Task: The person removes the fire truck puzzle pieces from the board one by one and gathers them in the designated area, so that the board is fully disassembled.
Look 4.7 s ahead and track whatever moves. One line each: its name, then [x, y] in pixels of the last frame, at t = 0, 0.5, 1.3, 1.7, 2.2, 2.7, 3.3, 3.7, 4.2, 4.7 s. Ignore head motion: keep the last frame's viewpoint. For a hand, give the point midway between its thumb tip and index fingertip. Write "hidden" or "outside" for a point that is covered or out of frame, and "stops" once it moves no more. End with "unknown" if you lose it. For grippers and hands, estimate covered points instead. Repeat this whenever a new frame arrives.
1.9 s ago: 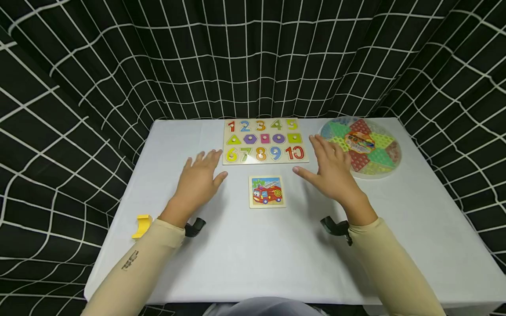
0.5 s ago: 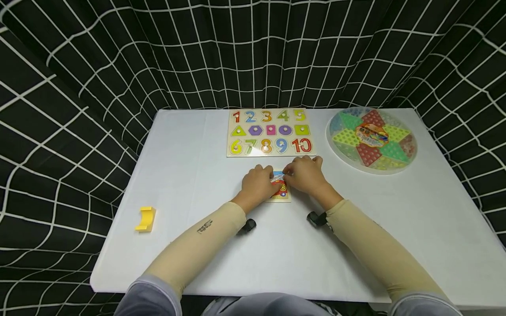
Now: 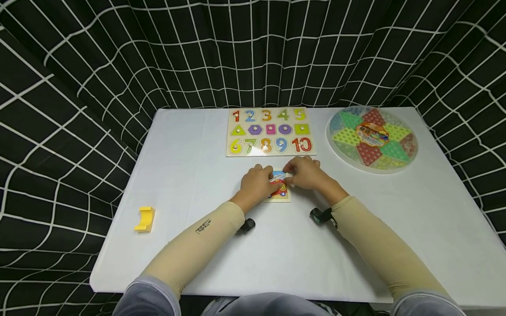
blue puzzle piece with white ladder and red tab: [281, 176] [279, 175] [333, 174] stops
blue sky puzzle piece with green tab: [270, 175] [270, 175] [270, 175] [270, 175] [270, 175] [270, 175] [266, 175] [265, 174] [310, 169] [309, 173]
left hand: [281, 183] [281, 183] [280, 184] [274, 184] [268, 185] [267, 185] [267, 185] [266, 185] [266, 185] [260, 188]
right hand: [290, 177] [290, 175] [342, 175] [337, 173] [282, 177] [278, 177] [279, 176] [280, 176] [324, 171] [320, 172]

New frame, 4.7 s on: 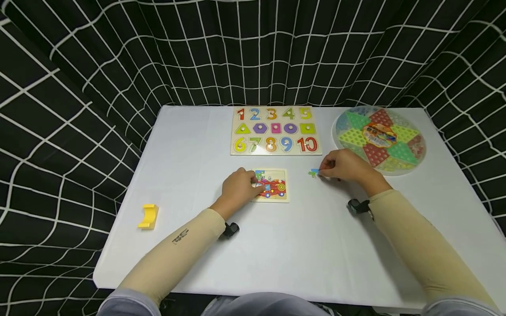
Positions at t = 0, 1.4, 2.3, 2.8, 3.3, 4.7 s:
corner puzzle piece with green tree and sky: [260, 175] [260, 175] [259, 175] [260, 174] [292, 170] hidden
left hand: [265, 187] [263, 190] [263, 189] [263, 188] [266, 184] [279, 190]
right hand: [326, 173] [270, 173] [271, 174] [271, 172] [303, 167] [289, 187]

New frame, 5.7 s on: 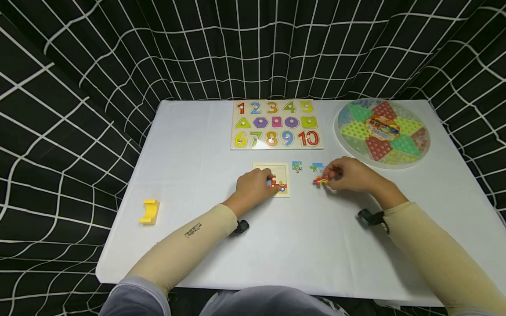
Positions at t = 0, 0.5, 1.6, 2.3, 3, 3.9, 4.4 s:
red puzzle piece with yellow hose reel: [321, 180] [341, 183] stops
red center puzzle piece with blue window: [271, 181] [271, 181] [269, 180] [313, 184] [311, 181] hidden hidden
puzzle piece with fire truck windshield eyes: [261, 180] [261, 180] [261, 180] [261, 180] [261, 180] [265, 176] [302, 183]
left hand: [281, 184] [277, 184] [268, 187] [269, 186] [266, 186] [264, 192] [265, 191]
right hand: [332, 180] [351, 185] [281, 178] [324, 182] [309, 180] [279, 177] [314, 184]

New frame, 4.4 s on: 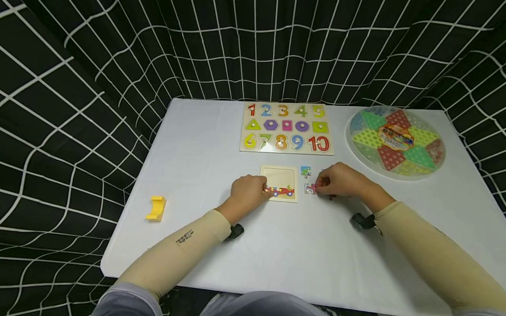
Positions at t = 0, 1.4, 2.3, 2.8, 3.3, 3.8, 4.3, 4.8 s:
corner puzzle piece with truck rear wheel: [289, 192] [290, 193] [354, 214] [355, 214] hidden hidden hidden hidden
edge puzzle piece with truck front wheel: [278, 192] [278, 192] [278, 192] [278, 192] [278, 192] [277, 193] [301, 203] [331, 214]
right hand: [323, 191] [299, 196] [366, 217] [366, 216] [302, 199] [291, 195] [316, 204] [348, 216]

